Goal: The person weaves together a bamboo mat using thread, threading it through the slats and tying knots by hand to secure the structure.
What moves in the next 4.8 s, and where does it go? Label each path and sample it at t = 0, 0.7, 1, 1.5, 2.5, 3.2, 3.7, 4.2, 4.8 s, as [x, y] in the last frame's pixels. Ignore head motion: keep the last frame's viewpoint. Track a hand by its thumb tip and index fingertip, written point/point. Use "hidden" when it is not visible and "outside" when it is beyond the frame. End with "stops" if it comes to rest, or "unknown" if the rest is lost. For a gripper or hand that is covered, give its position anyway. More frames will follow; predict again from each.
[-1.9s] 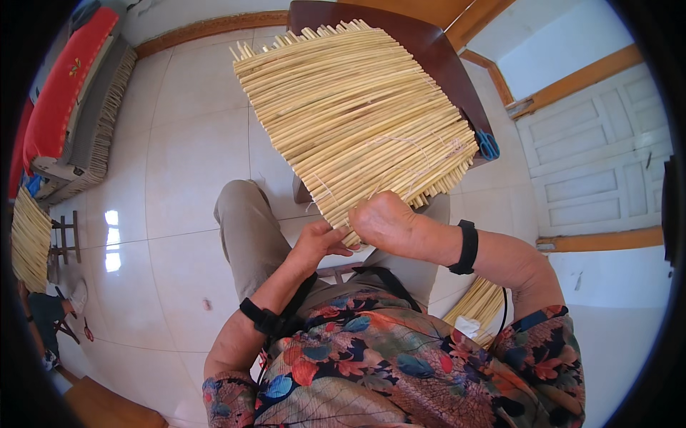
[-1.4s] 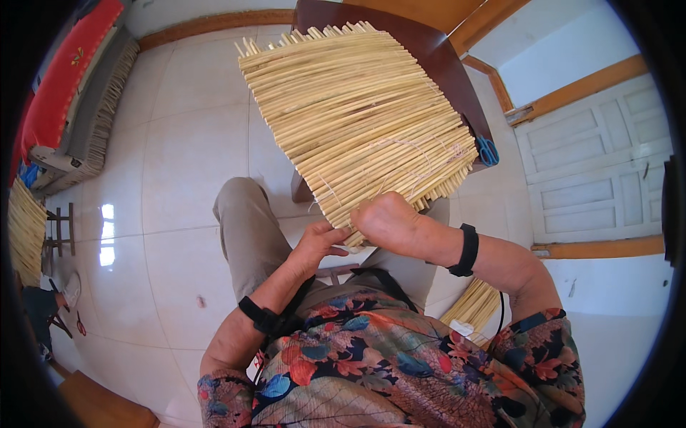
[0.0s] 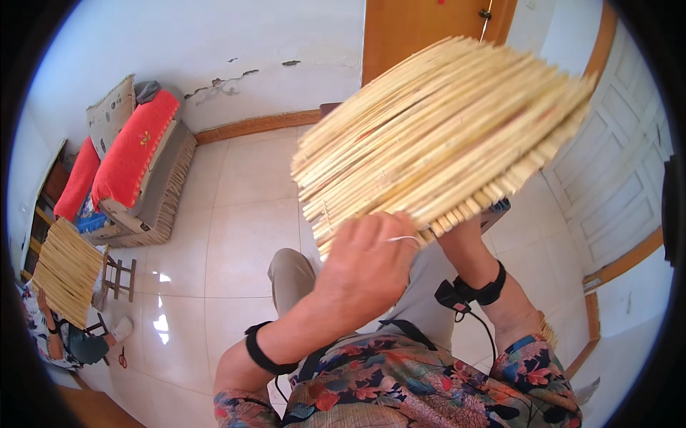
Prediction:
bamboo slat mat: [429, 137] [393, 209] [397, 210] [396, 212] [404, 199] [410, 193] [411, 193] [416, 185] [422, 160]
left hand: [394, 249]/[400, 218] [381, 316]/[383, 290] [366, 297]/[373, 286] [371, 292]/[374, 287] [364, 278]/[370, 270] [367, 273]/[377, 264] [372, 275]/[380, 272] [370, 261]/[377, 250] [366, 226]/[368, 209]
right hand: [435, 182]/[427, 162] [427, 249]/[426, 236] [429, 251]/[429, 239] [418, 265]/[422, 249] [379, 289]/[388, 257] [391, 287]/[392, 265] [390, 280]/[388, 266] [403, 258]/[399, 241] [390, 232]/[386, 232]

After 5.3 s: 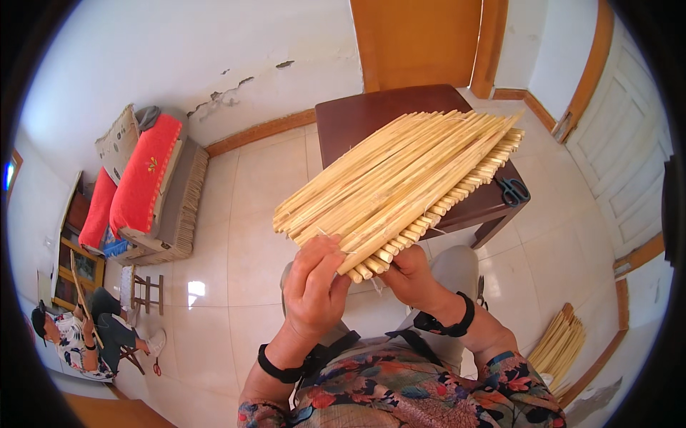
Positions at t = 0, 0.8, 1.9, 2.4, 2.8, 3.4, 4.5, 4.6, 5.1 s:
bamboo slat mat: [394, 182] [391, 191] [387, 196] [382, 203] [381, 206] [381, 208] [377, 212] [378, 213] [368, 206]
left hand: [343, 265]/[340, 254] [355, 273]/[349, 261] [340, 281]/[340, 275] [339, 298]/[341, 294] [344, 300]/[343, 294] [339, 302]/[340, 298] [344, 306]/[341, 302] [347, 306]/[345, 303] [334, 293]/[335, 291]
right hand: [370, 261]/[365, 259] [384, 274]/[377, 280] [369, 287]/[367, 265] [363, 295]/[367, 273] [361, 303]/[354, 274] [367, 291]/[359, 265] [371, 292]/[364, 267] [369, 293]/[362, 268] [379, 309]/[371, 300]

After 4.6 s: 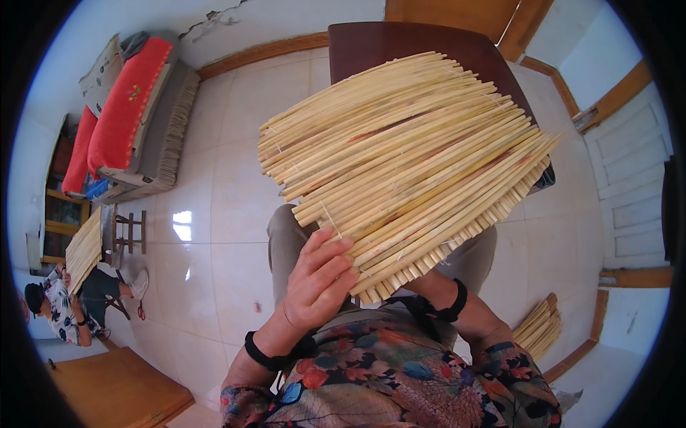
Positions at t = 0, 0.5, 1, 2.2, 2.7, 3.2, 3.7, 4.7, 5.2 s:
bamboo slat mat: [403, 163] [392, 152] [388, 146] [388, 146] [386, 145] [381, 147] [380, 152] stops
needle with white thread: hidden hidden [372, 267] [383, 256] [379, 266] [376, 274] [373, 283] [375, 280] [379, 276]
left hand: [351, 272]/[350, 271] [336, 254]/[340, 255] [328, 265]/[330, 247] [346, 232]/[359, 223] [352, 246]/[360, 229] [339, 238]/[360, 236] [326, 251]/[336, 252] [348, 268]/[355, 254] [330, 251]/[340, 240]
right hand: [373, 251]/[368, 220] [381, 270]/[374, 258] [386, 283]/[383, 284] [390, 265]/[389, 261] [385, 262]/[388, 260] [384, 285]/[383, 280] [390, 299]/[388, 295] [389, 296]/[388, 290] [392, 287]/[391, 284]

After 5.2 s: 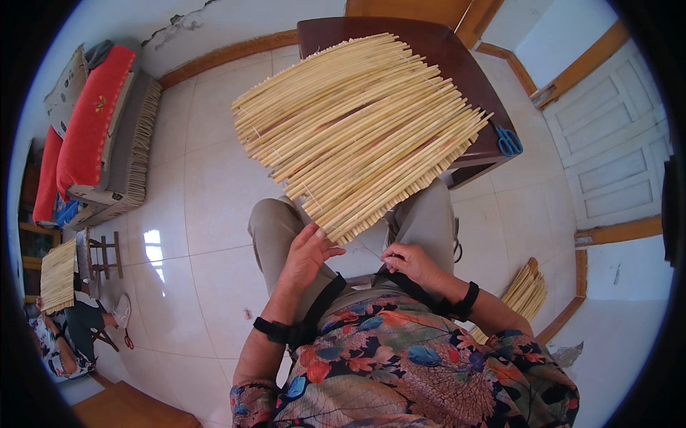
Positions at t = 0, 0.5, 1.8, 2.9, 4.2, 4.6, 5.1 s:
bamboo slat mat: [358, 131] [359, 133] [364, 127] [363, 128] [361, 128] [374, 135] [443, 58]
needle with white thread: [371, 253] [367, 251] [389, 220] hidden [388, 213] [419, 207] [451, 197]
left hand: [320, 230]/[328, 219] [333, 228]/[341, 220] [319, 219]/[331, 220] [312, 213]/[321, 204] [315, 226]/[326, 205] [328, 218]/[338, 205] [301, 153]/[287, 127]
right hand: [386, 261]/[384, 259] [378, 250]/[374, 255] [398, 240]/[398, 236] [375, 231]/[378, 229] [402, 201]/[392, 203] [430, 191]/[419, 190] [481, 165]/[465, 169]

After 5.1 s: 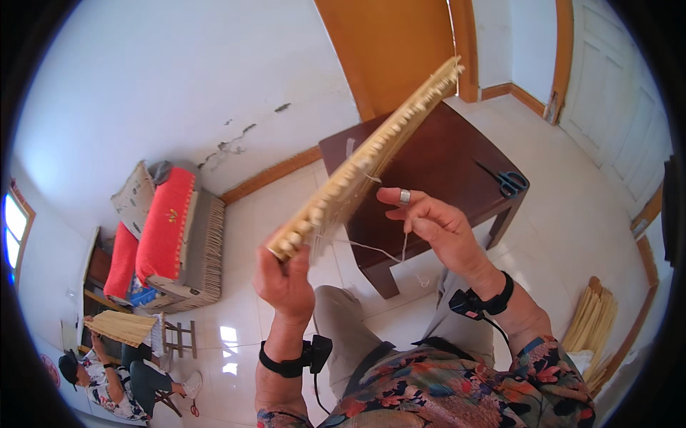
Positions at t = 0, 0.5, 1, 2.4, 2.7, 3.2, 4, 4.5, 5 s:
bamboo slat mat: [367, 160] [324, 183] [314, 179] [315, 173] [312, 178] [307, 186] [303, 182] [304, 180] [315, 177]
needle with white thread: [401, 253] [353, 264] [335, 269] [305, 203] [273, 178] [303, 251] [260, 224] [252, 221] [250, 232]
left hand: [298, 247]/[285, 235] [228, 237]/[231, 227] [219, 224]/[220, 213] [220, 228]/[219, 216] [221, 228]/[222, 218] [221, 227]/[222, 214] [254, 235]/[239, 213] [254, 234]/[238, 216] [248, 241]/[230, 223]
right hand: [418, 221]/[408, 229] [365, 248]/[357, 246] [341, 258]/[336, 258] [320, 203]/[321, 202] [290, 176]/[294, 172] [278, 161]/[282, 158] [275, 229]/[265, 217] [279, 229]/[265, 216] [278, 241]/[262, 227]

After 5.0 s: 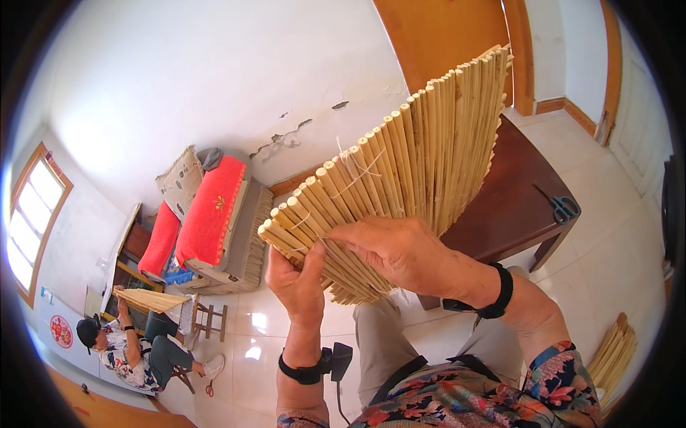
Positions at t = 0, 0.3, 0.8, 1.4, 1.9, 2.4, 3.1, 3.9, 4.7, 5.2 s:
bamboo slat mat: [392, 184] [390, 182] [389, 183] [451, 219] [472, 250] stops
needle with white thread: [324, 239] [323, 237] [327, 235] [462, 322] hidden hidden hidden hidden hidden hidden
left hand: [315, 244]/[296, 223] [321, 242]/[300, 222] [325, 240]/[303, 221] [426, 281]/[419, 268] [456, 323]/[454, 315] [449, 326]/[450, 327] [447, 325]/[448, 326] [456, 329]/[454, 330] [461, 330]/[461, 329] [460, 330]/[459, 329]
right hand: [353, 250]/[338, 234] [355, 251]/[340, 232] [357, 253]/[346, 233] [459, 299]/[451, 284] [486, 340]/[481, 317] [477, 353]/[479, 320] [476, 344]/[477, 316] [505, 333]/[492, 308] [480, 357]/[479, 328] [502, 343]/[491, 312]

